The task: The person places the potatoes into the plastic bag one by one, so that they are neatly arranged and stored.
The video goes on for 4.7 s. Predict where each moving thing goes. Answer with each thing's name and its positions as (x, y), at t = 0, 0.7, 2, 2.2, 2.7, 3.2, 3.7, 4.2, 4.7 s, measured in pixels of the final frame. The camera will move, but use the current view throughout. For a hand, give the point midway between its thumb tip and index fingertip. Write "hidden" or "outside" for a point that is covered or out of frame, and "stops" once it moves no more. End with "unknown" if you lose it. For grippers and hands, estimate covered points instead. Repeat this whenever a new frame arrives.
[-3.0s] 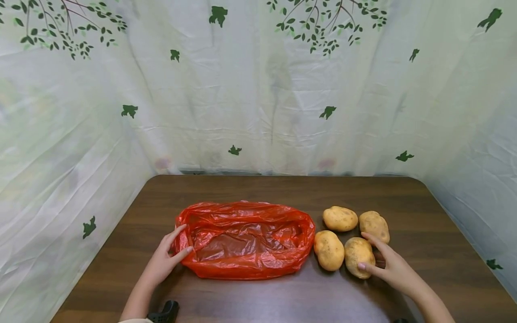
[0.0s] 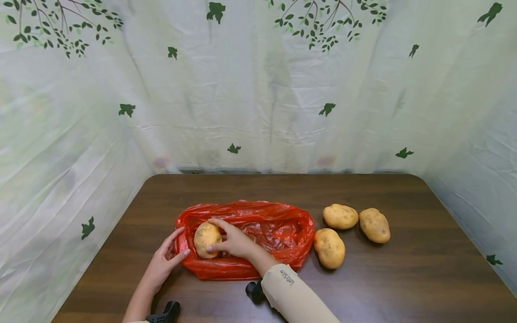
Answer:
right hand: (199, 233) (201, 225) (262, 220) (276, 220) (309, 227) (323, 237) (321, 242) (324, 239) (330, 233)

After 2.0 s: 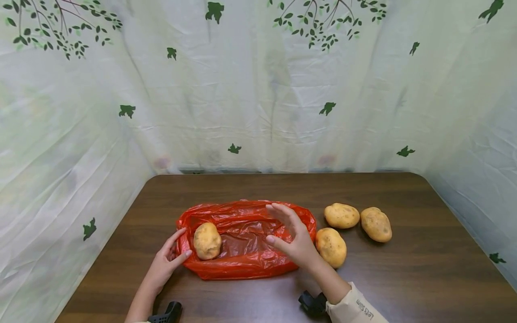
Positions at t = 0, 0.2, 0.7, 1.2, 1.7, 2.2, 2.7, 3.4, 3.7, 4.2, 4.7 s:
yellow potato: (331, 247) (331, 247) (331, 247) (331, 247) (330, 247) (331, 244) (333, 239) (327, 228) (314, 224) (290, 218) (260, 215)
right hand: (263, 220) (276, 220) (310, 227) (324, 236) (322, 241) (325, 238) (331, 233) (325, 222) (313, 218) (286, 212) (255, 209)

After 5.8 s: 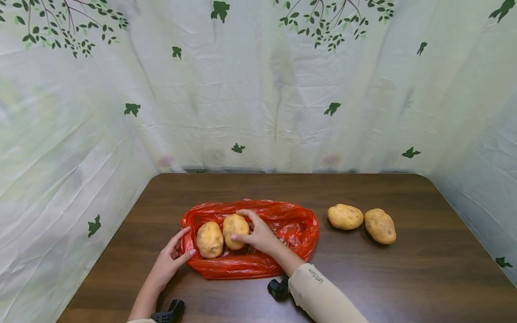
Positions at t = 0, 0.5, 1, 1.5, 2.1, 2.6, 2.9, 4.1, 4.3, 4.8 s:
right hand: (227, 223) (226, 226) (229, 218) (242, 213) (279, 211) (309, 214) (328, 216) (378, 221) stops

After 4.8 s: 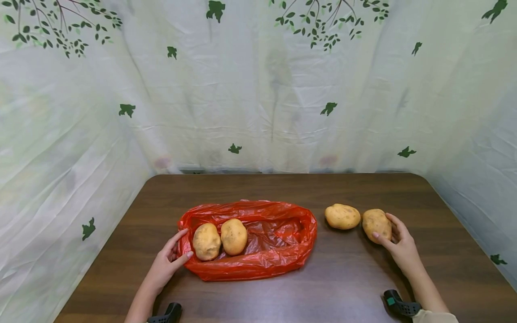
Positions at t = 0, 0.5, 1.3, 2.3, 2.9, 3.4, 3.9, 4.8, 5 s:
yellow potato: (377, 226) (379, 222) (360, 211) (302, 209) (274, 215) (262, 224) (260, 231) stops
right hand: (373, 223) (378, 220) (359, 211) (299, 208) (269, 213) (256, 222) (253, 227) (259, 218) (263, 215)

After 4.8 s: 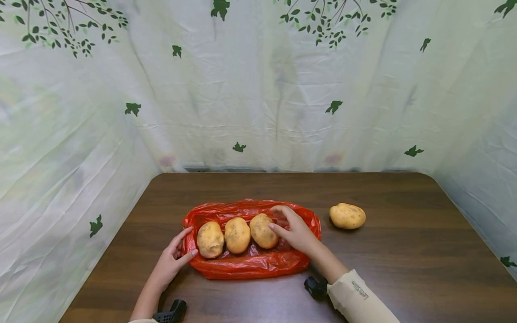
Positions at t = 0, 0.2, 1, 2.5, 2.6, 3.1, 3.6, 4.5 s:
yellow potato: (347, 216) (347, 216) (347, 216) (348, 216) (348, 215) (347, 215) (345, 212) (325, 205)
right hand: (262, 217) (267, 214) (307, 208) (341, 211) (340, 212) (340, 211) (339, 209) (319, 205)

